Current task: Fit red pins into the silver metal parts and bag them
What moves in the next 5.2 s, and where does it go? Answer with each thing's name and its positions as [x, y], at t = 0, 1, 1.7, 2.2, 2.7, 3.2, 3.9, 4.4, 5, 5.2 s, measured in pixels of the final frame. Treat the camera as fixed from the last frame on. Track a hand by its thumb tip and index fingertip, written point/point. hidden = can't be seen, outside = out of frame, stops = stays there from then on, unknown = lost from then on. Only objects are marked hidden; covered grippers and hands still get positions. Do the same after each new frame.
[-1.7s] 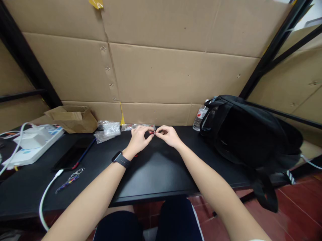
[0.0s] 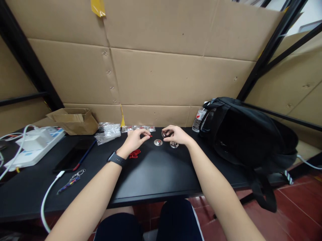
silver metal disc: [166, 133] [154, 132] [154, 132] [156, 135] [154, 137] [154, 139] [150, 143] stops
left hand: [150, 137]/[150, 136] [152, 133]/[153, 133] [153, 134]/[154, 133] [154, 135]/[155, 135] [156, 140]/[157, 136] [154, 140]/[155, 141] [148, 137]/[148, 137] [112, 132]/[112, 133] [147, 139]/[154, 136] [152, 142]/[158, 140]
right hand: [164, 141]/[162, 132] [155, 141]/[153, 129] [155, 140]/[156, 130] [156, 137]/[157, 136] [158, 136]/[159, 137] [157, 137]/[157, 138] [162, 142]/[160, 143] [164, 142]/[163, 143] stops

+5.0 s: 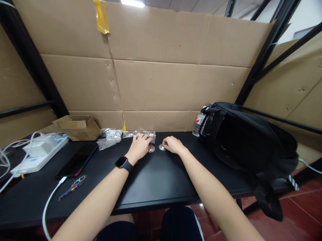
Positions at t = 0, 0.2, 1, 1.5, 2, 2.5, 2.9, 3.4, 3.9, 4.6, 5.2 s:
silver metal disc: [162, 147] [163, 147] [158, 145] [155, 139] [161, 135] [164, 145] [162, 146] [162, 146] [159, 144] [155, 144] [156, 142]
silver metal disc: [151, 149] [153, 148] [150, 141] [153, 139] [160, 135] [163, 145] [161, 146] [161, 146] [158, 144] [154, 144] [156, 142]
red pin: [151, 146] [151, 145] [151, 140] [152, 137] [158, 133] [165, 144] [163, 145] [162, 145] hidden hidden hidden
small clear plastic bag: hidden hidden hidden hidden [150, 139] [154, 143] [154, 143] [152, 143] [153, 144] [157, 147] [155, 140]
left hand: [148, 144]/[154, 141] [152, 147]/[158, 145] [148, 140]/[149, 142] [151, 138]/[152, 138] [147, 137]/[148, 138] [155, 156]/[159, 152] [152, 157]/[160, 154] [151, 158]/[159, 154] [151, 158]/[159, 155] [151, 151]/[153, 147] [149, 144]/[150, 146]
right hand: [165, 146]/[164, 147] [166, 146]/[164, 146] [160, 144]/[160, 146] [155, 137]/[156, 136] [160, 135]/[160, 128] [163, 152]/[162, 145] [161, 154]/[163, 150] [159, 154]/[161, 150] [159, 148]/[158, 145] [162, 145]/[159, 143] [161, 142]/[161, 139]

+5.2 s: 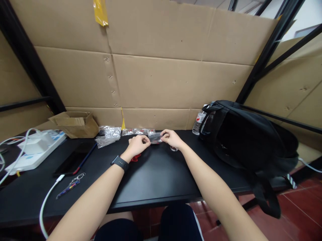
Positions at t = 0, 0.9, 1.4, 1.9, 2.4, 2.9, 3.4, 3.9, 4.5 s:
silver metal disc: [156, 140] [155, 144] [155, 145] [159, 137] [160, 132] stops
silver metal disc: [155, 140] [154, 144] [154, 145] [159, 137] [159, 132] stops
small clear plastic bag: [155, 139] [155, 144] [155, 145] [158, 137] [159, 132] stops
silver metal disc: hidden hidden hidden hidden [174, 147] [173, 146] [161, 139] [155, 138] [153, 138]
red pin: hidden hidden hidden hidden hidden [147, 146] [154, 142] [151, 138] [152, 138]
left hand: [149, 143]/[149, 144] [150, 146]/[153, 144] [149, 144]/[151, 139] [147, 142]/[151, 142] [139, 147]/[138, 148] [147, 147]/[146, 148] [154, 142]/[155, 142] [152, 139]/[154, 140] [151, 139]/[152, 140]
right hand: [160, 140]/[161, 137] [159, 147]/[157, 144] [159, 143]/[158, 138] [162, 142]/[160, 141] [164, 139]/[164, 135] [175, 152]/[172, 146] [159, 147]/[157, 138] [153, 145]/[152, 135] [153, 138]/[154, 139]

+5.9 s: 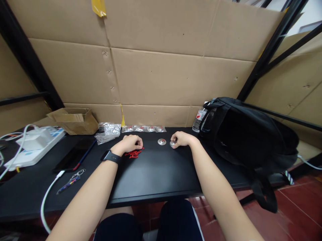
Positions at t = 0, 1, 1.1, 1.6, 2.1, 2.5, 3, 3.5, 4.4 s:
silver metal disc: [173, 143] [154, 132] [154, 132] [154, 133] [153, 134] [152, 135] [152, 139] [151, 144] [151, 145]
red pin: [142, 147] [151, 133] [152, 133] [152, 134] [151, 135] [153, 135] [154, 138] [151, 142] [151, 142]
left hand: [142, 148]/[141, 148] [152, 133]/[153, 134] [152, 133]/[153, 134] [151, 134]/[153, 136] [150, 134]/[152, 135] [155, 139]/[155, 132] [155, 141]/[154, 139] [151, 143]/[152, 144] [111, 133]/[110, 135]
right hand: [174, 149]/[172, 143] [154, 140]/[155, 129] [154, 140]/[155, 129] [154, 140]/[156, 130] [155, 134]/[154, 135] [154, 136]/[155, 137] [155, 136]/[156, 138] [163, 144]/[163, 143] [164, 142]/[163, 143]

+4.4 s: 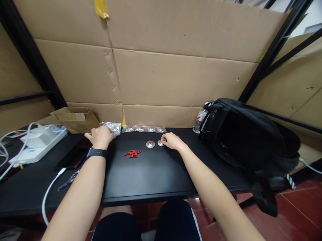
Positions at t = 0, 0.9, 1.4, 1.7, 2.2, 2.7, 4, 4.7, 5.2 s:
silver metal disc: [161, 143] [161, 143] [160, 143] [156, 134] [154, 135] [166, 132] [157, 139] [155, 139] [154, 137]
silver metal disc: [150, 145] [152, 144] [152, 143] [152, 134] [153, 135] [165, 132] [156, 139] [154, 139] [154, 137]
red pin: [150, 142] hidden hidden [151, 133] [151, 134] [165, 131] [157, 139] hidden hidden
small clear plastic bag: [113, 131] hidden hidden hidden hidden [150, 137] [151, 139] [155, 142] [154, 135]
left hand: [111, 132]/[110, 134] [150, 141]/[154, 143] [150, 141]/[150, 144] [150, 134]/[151, 135] [152, 135]/[152, 133] [150, 147]/[154, 143] [150, 153]/[158, 150] [148, 144]/[152, 140] [149, 139]/[147, 140]
right hand: [163, 142]/[162, 143] [163, 141]/[163, 142] [163, 142]/[162, 143] [156, 134]/[157, 136] [154, 134]/[153, 129] [162, 136]/[160, 128] [155, 142]/[158, 139] [160, 141]/[159, 137] [158, 137]/[159, 136]

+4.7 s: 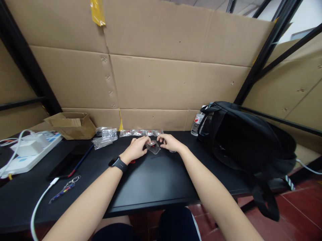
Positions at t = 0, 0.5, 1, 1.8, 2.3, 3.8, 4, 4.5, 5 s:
small clear plastic bag: [154, 147] [152, 140] [154, 145] [153, 143] [153, 139] [156, 138] hidden hidden hidden
silver metal disc: hidden hidden hidden hidden hidden [167, 139] [158, 138] [155, 139] [153, 139]
left hand: [146, 149]/[151, 144] [148, 143]/[145, 144] [151, 147]/[150, 147] [147, 143]/[150, 142] [140, 143]/[142, 144] [152, 143]/[152, 145] [152, 141]/[153, 142] [152, 140]/[152, 141] [150, 140]/[151, 140]
right hand: [159, 146]/[157, 142] [157, 141]/[158, 141] [158, 150]/[153, 145] [157, 144]/[158, 139] [160, 139]/[157, 139] [165, 147]/[163, 139] [156, 145]/[155, 135] [153, 147]/[154, 136] [153, 140]/[154, 140]

